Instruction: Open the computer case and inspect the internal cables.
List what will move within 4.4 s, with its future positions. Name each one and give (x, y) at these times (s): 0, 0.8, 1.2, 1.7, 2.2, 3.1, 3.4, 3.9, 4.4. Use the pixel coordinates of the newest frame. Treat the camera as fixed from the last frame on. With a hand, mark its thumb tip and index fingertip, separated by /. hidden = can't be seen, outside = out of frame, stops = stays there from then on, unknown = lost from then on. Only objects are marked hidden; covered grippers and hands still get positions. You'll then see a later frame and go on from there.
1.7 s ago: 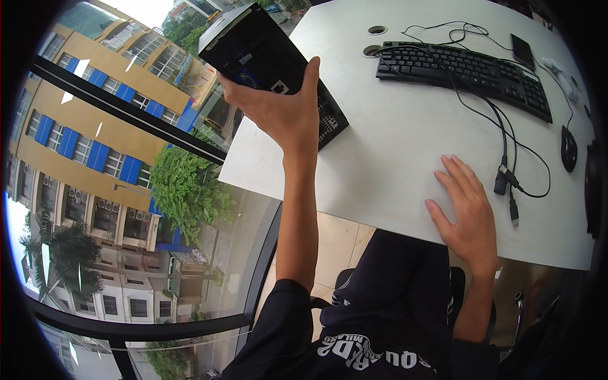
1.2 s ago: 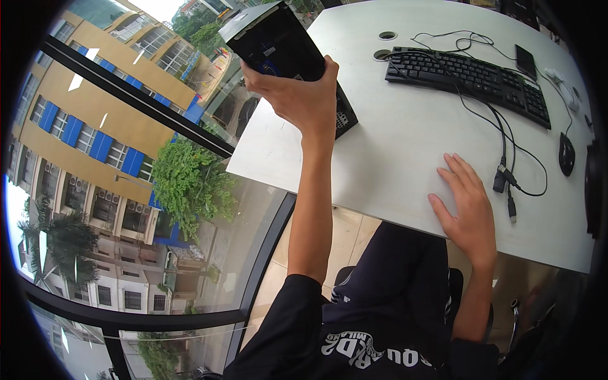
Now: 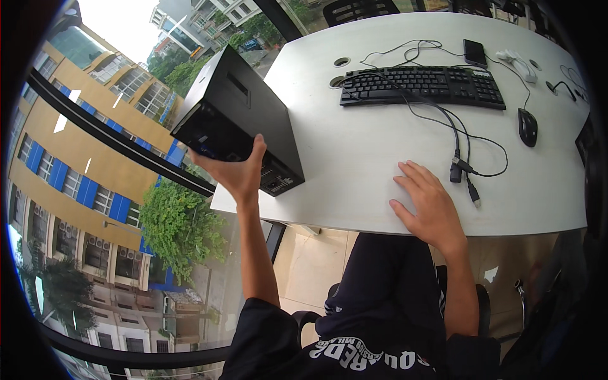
black desktop computer case: (239, 122) (234, 131) (237, 123) (241, 126) (241, 131) (247, 123) (246, 121) (253, 124) (253, 131)
computer case side panel: (252, 116) (246, 124) (251, 117) (245, 128) (243, 134) (251, 127) (249, 125) (254, 128) (252, 133)
left hand: (253, 137)/(190, 140) (250, 144)/(194, 152) (250, 146)/(207, 150) (231, 179)/(186, 161) (234, 178)/(189, 161) (235, 178)/(194, 164) (225, 187)/(198, 163) (199, 195)/(203, 171) (193, 196)/(201, 178)
right hand: (395, 203)/(398, 179) (398, 203)/(401, 180) (396, 201)/(399, 178) (397, 203)/(400, 181) (369, 162)/(370, 140) (319, 83)/(310, 89) (322, 110)/(322, 91) (345, 137)/(343, 111) (314, 88)/(302, 102)

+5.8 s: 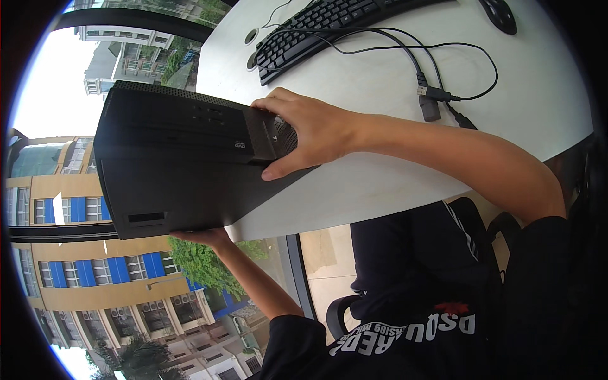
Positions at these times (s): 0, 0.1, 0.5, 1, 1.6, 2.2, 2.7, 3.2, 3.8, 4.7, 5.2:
computer case side panel: (190, 195) (190, 195) (191, 193) (196, 183) (200, 171) (200, 178) stops
right hand: (271, 180)/(260, 108) (270, 181)/(261, 108) (272, 178)/(262, 109) (280, 172)/(260, 106) (289, 165)/(262, 104) (295, 165)/(262, 104) (310, 160)/(272, 108) (306, 167)/(275, 108) (305, 167)/(274, 111) (307, 161)/(274, 108) (324, 160)/(275, 104)

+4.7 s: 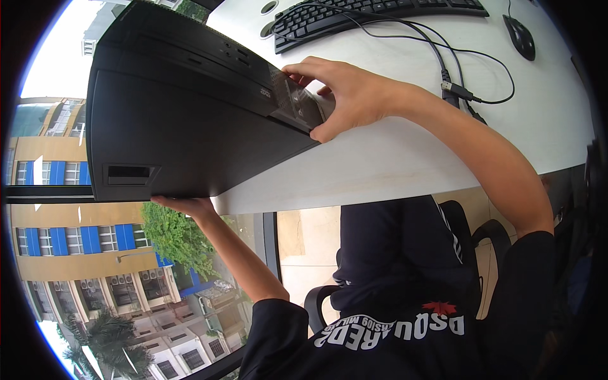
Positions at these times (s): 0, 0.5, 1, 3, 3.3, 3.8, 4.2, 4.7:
right hand: (317, 133)/(288, 76) (332, 138)/(291, 72) (331, 126)/(297, 71) (296, 125)/(287, 75) (295, 127)/(286, 75) (293, 129)/(286, 76) (297, 128)/(286, 76) (306, 117)/(287, 78)

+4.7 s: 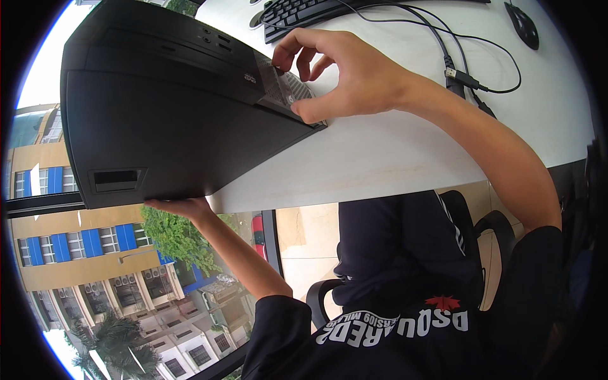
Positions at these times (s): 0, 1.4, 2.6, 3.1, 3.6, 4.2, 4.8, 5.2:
black desktop computer case: (182, 103) (181, 105) (179, 106) (177, 106) (178, 104) (177, 103) (191, 106) (181, 120)
computer case side panel: (176, 137) (175, 136) (172, 141) (172, 141) (173, 139) (171, 138) (195, 112) (186, 125)
left hand: (143, 205)/(146, 171) (143, 207)/(146, 173) (142, 207)/(146, 172) (143, 205)/(146, 171) (142, 204)/(145, 171) (140, 203)/(144, 169) (150, 203)/(150, 191) (133, 158)/(101, 202)
right hand: (302, 111)/(279, 69) (304, 56)/(291, 74) (281, 84)/(285, 81) (281, 78)/(287, 91) (290, 70)/(289, 84) (295, 66)/(289, 77) (314, 128)/(286, 37) (324, 121)/(299, 49)

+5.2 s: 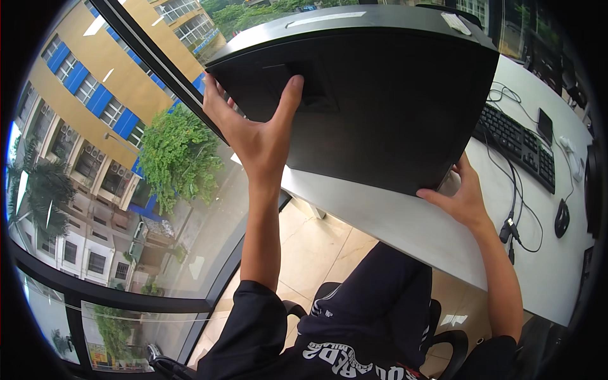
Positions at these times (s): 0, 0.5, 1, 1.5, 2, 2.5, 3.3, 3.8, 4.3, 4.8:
black desktop computer case: (356, 104) (370, 97) (367, 79) (384, 67) (383, 83) (377, 85) (376, 67) (384, 61) (386, 49) (381, 64)
computer case side panel: (356, 112) (370, 105) (369, 89) (387, 73) (387, 87) (380, 89) (379, 73) (378, 76) (373, 93) (361, 133)
left hand: (299, 84)/(211, 75) (297, 75)/(212, 68) (285, 56)/(214, 50) (329, 32)/(247, 29) (338, 32)/(243, 29) (334, 37)/(240, 29) (324, 44)/(239, 36) (319, 54)/(232, 46) (306, 91)/(211, 82) (301, 134)/(203, 134)
right hand: (421, 195)/(442, 139) (417, 199)/(438, 144) (414, 188)/(440, 126) (432, 164)/(450, 106) (437, 153)/(452, 107) (436, 150)/(455, 111) (436, 148)/(456, 111) (434, 147)/(454, 110) (435, 150)/(456, 112) (434, 154)/(454, 107)

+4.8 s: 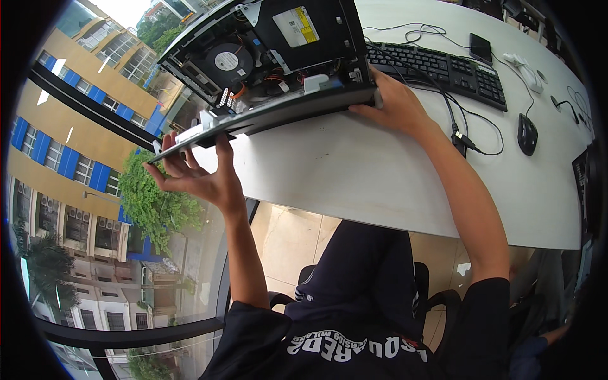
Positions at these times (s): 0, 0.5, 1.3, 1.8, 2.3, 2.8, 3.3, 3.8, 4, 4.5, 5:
black desktop computer case: (271, 52) (273, 58) (269, 66) (269, 66) (269, 66) (269, 66) (269, 66) (269, 66) (269, 66) (270, 52) (266, 51)
computer case side panel: (266, 116) (289, 143) (289, 162) (285, 174) (288, 179) (296, 181) (298, 182) (298, 181) (300, 180) (303, 176) (301, 172)
left hand: (217, 135)/(147, 161) (231, 166)/(161, 190) (245, 178)/(176, 209) (260, 195)/(193, 224) (267, 218)/(205, 237) (232, 247)/(221, 226) (212, 208)/(227, 196) (202, 125)/(188, 114) (224, 131)/(210, 119) (232, 94)/(229, 78) (227, 85)/(226, 74)
right hand: (354, 109)/(360, 60) (357, 108)/(363, 63) (394, 126)/(398, 105) (401, 164)/(372, 180) (386, 181)/(367, 182) (388, 184)/(369, 182) (391, 184)/(369, 184) (397, 186)/(367, 195) (403, 185)/(376, 187) (361, 174)/(354, 176) (357, 157)/(356, 166)

